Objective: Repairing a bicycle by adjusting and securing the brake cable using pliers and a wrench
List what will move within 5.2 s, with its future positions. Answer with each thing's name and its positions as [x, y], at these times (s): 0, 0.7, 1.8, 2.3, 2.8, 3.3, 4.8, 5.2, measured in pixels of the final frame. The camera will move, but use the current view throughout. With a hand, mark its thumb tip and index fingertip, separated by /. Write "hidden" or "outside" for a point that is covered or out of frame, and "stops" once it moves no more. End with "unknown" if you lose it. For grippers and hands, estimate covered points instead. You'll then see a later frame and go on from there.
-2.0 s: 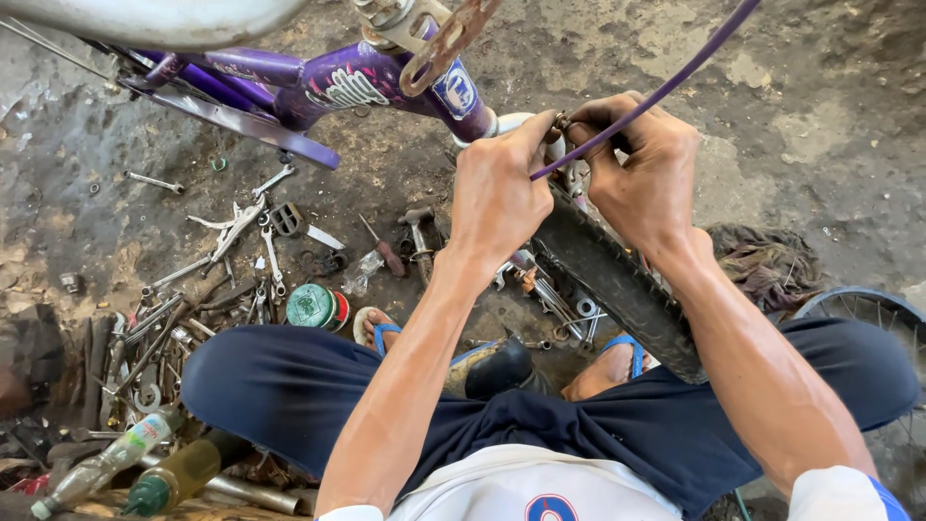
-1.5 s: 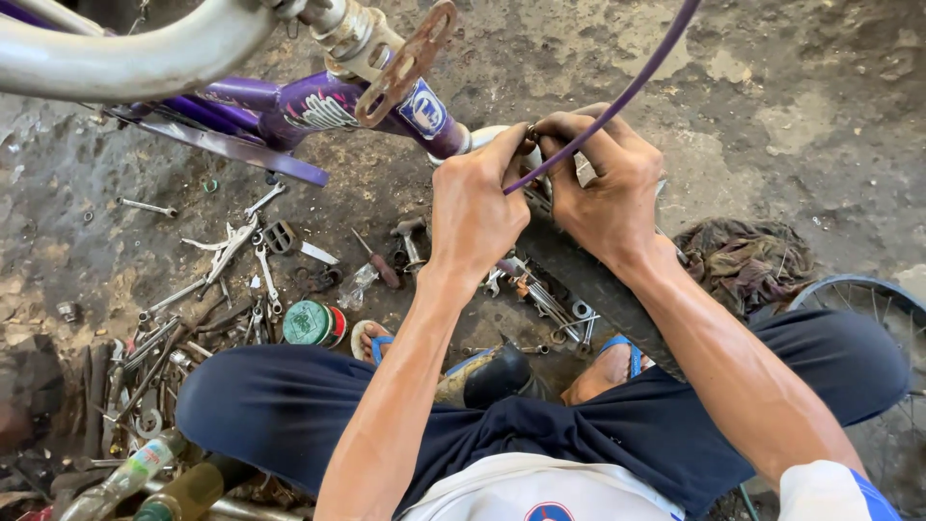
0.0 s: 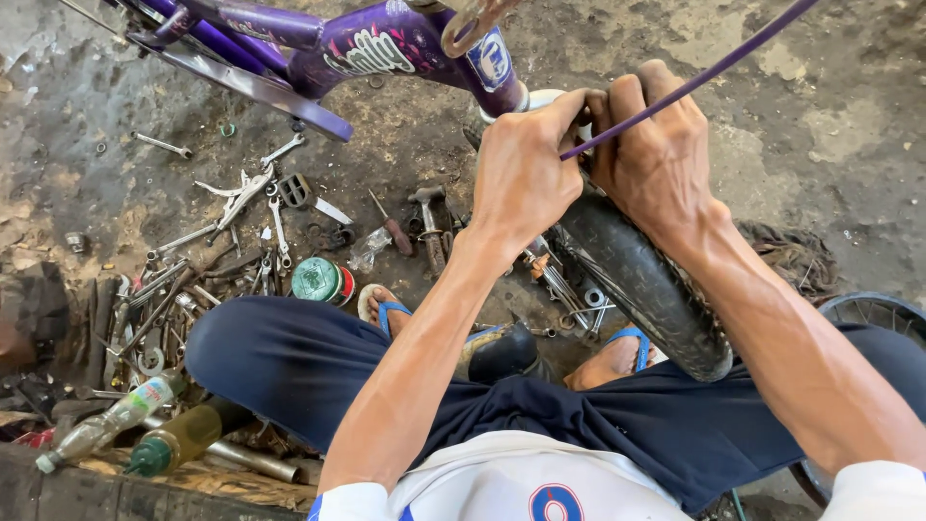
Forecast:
purple bicycle: [501, 95] [501, 97] [500, 95] [501, 104] [471, 140] [473, 140] [506, 94] [506, 92]
left hand: [565, 150]/[586, 119] [560, 141]/[584, 106] [563, 147]/[584, 112] [575, 142]/[590, 107] [580, 136]/[586, 119] [576, 135]/[579, 130] [565, 142]/[604, 81] [564, 139]/[589, 103]
right hand: [595, 94]/[616, 109] [627, 121]/[618, 96] [616, 111]/[618, 90] [610, 107]/[615, 107] [607, 101]/[607, 106] [627, 100]/[655, 126] [609, 98]/[612, 83] [603, 87]/[601, 78]

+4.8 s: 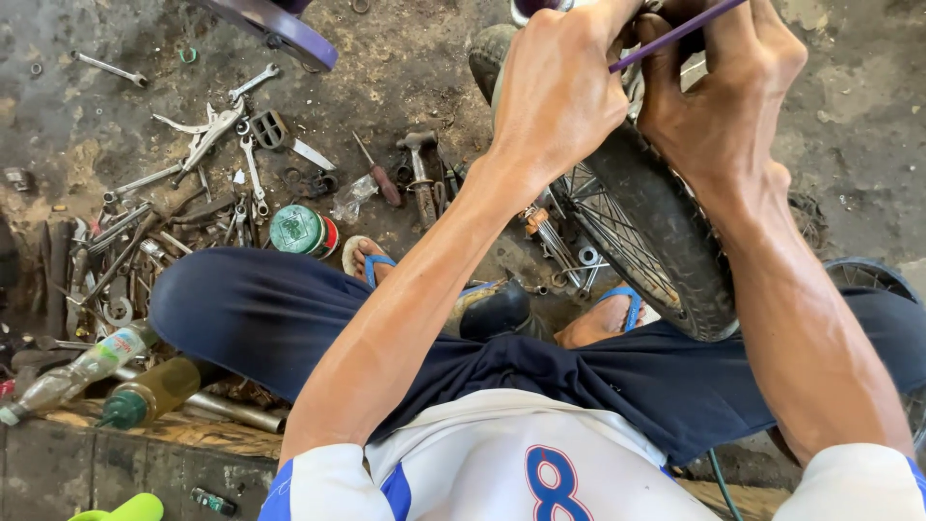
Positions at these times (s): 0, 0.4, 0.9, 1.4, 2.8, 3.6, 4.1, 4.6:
purple bicycle: [532, 12] [532, 9] [532, 9] [523, 8] [536, 13] [535, 14] outside outside
left hand: [597, 77]/outside [596, 73]/[633, 27] [589, 74]/[642, 6] [586, 61]/[625, 3] [613, 70]/[634, 2] [591, 81]/[618, 30] [609, 56]/[661, 8] [569, 57]/[594, 9]
right hand: [655, 22]/[667, 0] [649, 9]/outside [656, 36]/[650, 26] [652, 30]/[655, 26] [641, 32]/[639, 18] [655, 32]/[668, 14] [821, 40]/[843, 33] [612, 212]/[614, 201]

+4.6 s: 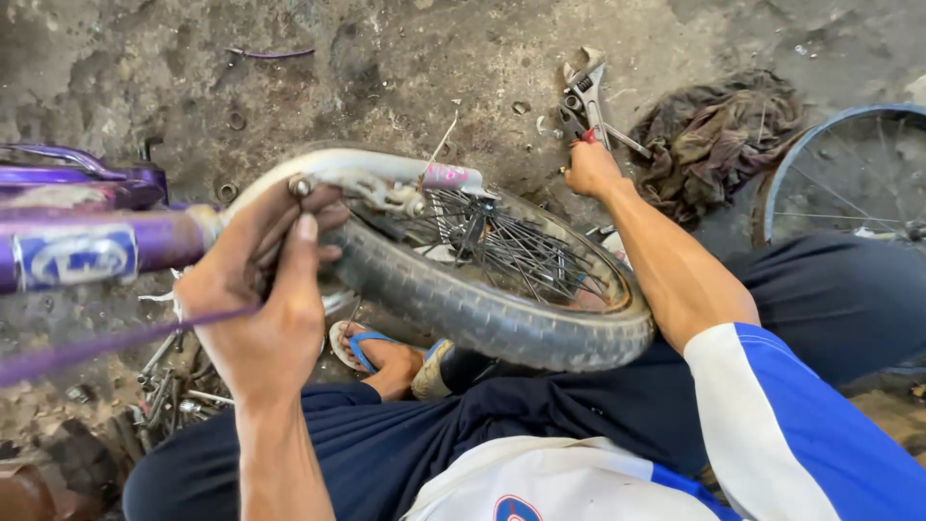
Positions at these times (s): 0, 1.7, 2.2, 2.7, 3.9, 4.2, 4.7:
purple bicycle: [188, 236] [251, 253] [295, 209] [351, 110] [242, 116] [243, 118] [242, 126]
dirty brown rag: [719, 140] hidden hidden [682, 128] stops
left hand: [310, 232]/[300, 181] [257, 317]/[256, 272] [314, 262]/[312, 229] [378, 156]/[370, 114] [352, 130]/[350, 96] [356, 134]/[355, 94] [359, 129]/[354, 108]

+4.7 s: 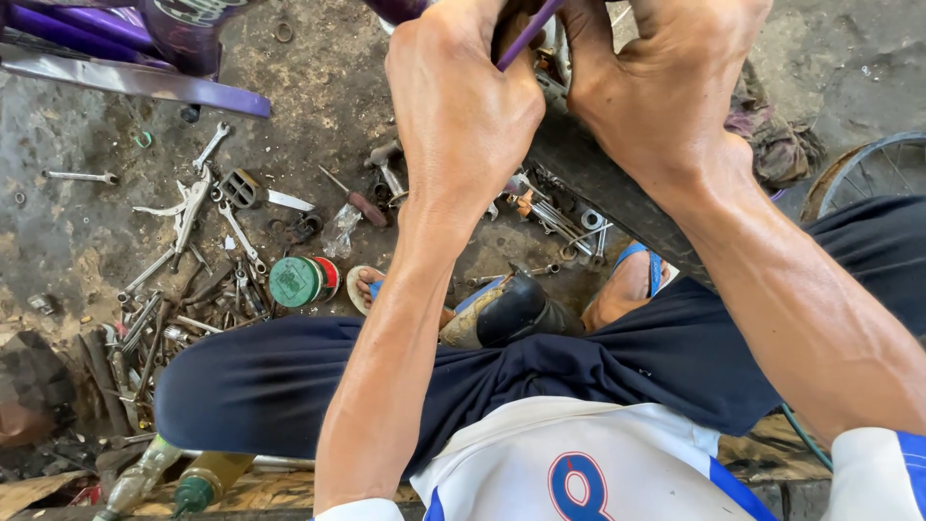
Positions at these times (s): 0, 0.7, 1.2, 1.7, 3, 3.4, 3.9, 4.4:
left hand: [514, 45]/[521, 17] [519, 53]/outside [511, 51]/outside [514, 53]/outside [509, 54]/outside [509, 56]/outside [514, 50]/outside [512, 57]/outside

